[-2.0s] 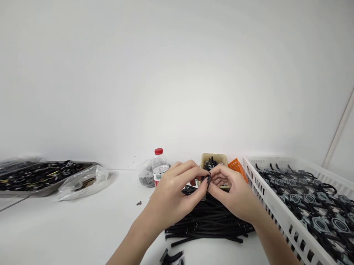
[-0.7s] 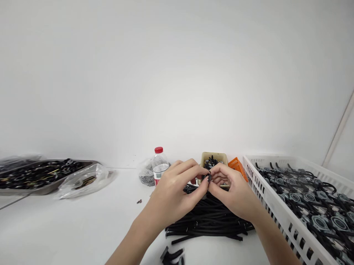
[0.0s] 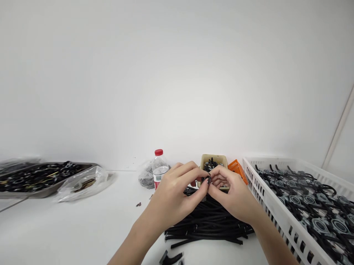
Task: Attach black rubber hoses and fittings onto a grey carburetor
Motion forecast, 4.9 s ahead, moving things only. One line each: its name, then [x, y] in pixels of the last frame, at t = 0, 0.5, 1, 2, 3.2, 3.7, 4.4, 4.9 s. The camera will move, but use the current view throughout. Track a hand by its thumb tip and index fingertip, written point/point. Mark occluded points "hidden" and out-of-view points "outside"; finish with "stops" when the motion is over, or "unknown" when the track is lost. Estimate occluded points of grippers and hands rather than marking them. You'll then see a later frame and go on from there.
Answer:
black elbow fitting with metal cap: [209, 180] [209, 180] [209, 180] [209, 180] [209, 179] [210, 180] [234, 168] [239, 165]
right hand: [207, 184]/[207, 185] [207, 184]/[208, 185] [207, 184]/[207, 185] [208, 183]/[207, 184] [208, 184]/[207, 184] [210, 183]/[206, 185] [238, 172]/[232, 168] [243, 172]/[235, 167]

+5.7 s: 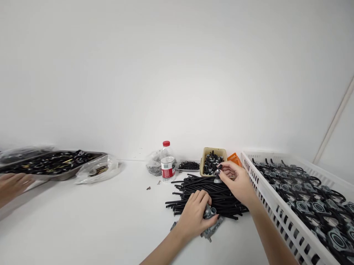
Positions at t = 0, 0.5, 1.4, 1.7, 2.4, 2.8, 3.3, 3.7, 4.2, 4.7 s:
black elbow fitting with metal cap: [219, 169] [216, 206] [213, 200] [214, 201] [215, 199] [216, 200] [214, 201] [215, 203] [212, 200] [214, 203]
grey carburetor: [210, 222] [209, 219] [207, 215] stops
left hand: [214, 213]/[210, 207] [218, 238]/[217, 204] [213, 228]/[212, 196] [211, 228]/[211, 195] stops
right hand: [221, 172]/[218, 169] [220, 205]/[218, 202] [210, 205]/[210, 202] [211, 206]/[208, 205] [211, 206]/[210, 203] [213, 206]/[208, 199] [211, 207]/[209, 204] [214, 205]/[211, 201] [211, 209]/[209, 202] [211, 210]/[208, 201]

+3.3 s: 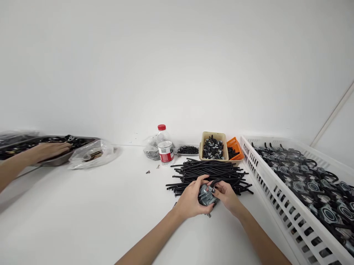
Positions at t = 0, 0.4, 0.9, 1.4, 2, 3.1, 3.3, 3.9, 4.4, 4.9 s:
left hand: [210, 206]/[209, 177] [210, 205]/[209, 177] [211, 205]/[208, 177] [210, 205]/[209, 177] [209, 206]/[209, 176] [210, 206]/[209, 177] [209, 206]/[209, 176] [210, 205]/[208, 176] [211, 208]/[209, 178] [210, 214]/[212, 179]

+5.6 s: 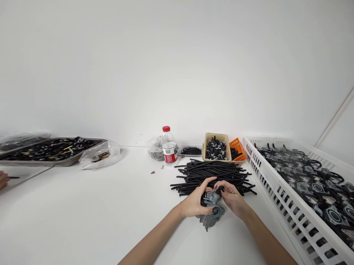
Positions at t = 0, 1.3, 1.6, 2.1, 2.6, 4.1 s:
black elbow fitting with metal cap: [219, 191] [219, 188] [217, 188] [217, 182] [200, 163] [187, 156]
grey carburetor: [211, 208] [211, 207] [211, 206] [211, 204] [199, 184] [189, 176]
left hand: [213, 211]/[217, 179] [213, 208]/[216, 178] [213, 209]/[215, 177] [204, 181]/[221, 186] [188, 170]/[204, 171] [181, 168]/[189, 166]
right hand: [221, 189]/[217, 190] [219, 191]/[217, 185] [214, 195]/[213, 189] [214, 186]/[212, 177] [215, 172]/[212, 174] [209, 176]/[208, 180]

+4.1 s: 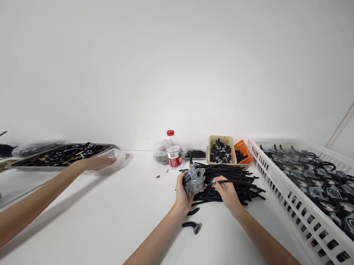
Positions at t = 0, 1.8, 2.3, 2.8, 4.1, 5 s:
black elbow fitting with metal cap: [191, 160] [200, 165] [207, 168] [206, 162] stops
grey carburetor: [194, 180] [202, 185] [206, 191] [206, 184] [200, 180] [202, 182]
black rubber hose: [221, 182] [210, 176] [211, 201] [198, 188] [207, 182] [207, 184]
left hand: [186, 172]/[194, 170] [191, 176]/[200, 174] unknown
right hand: [214, 180]/[213, 184] [212, 187]/[208, 170] [213, 195]/[210, 169] [215, 183]/[214, 167] [215, 185]/[212, 188] [212, 187]/[214, 181]

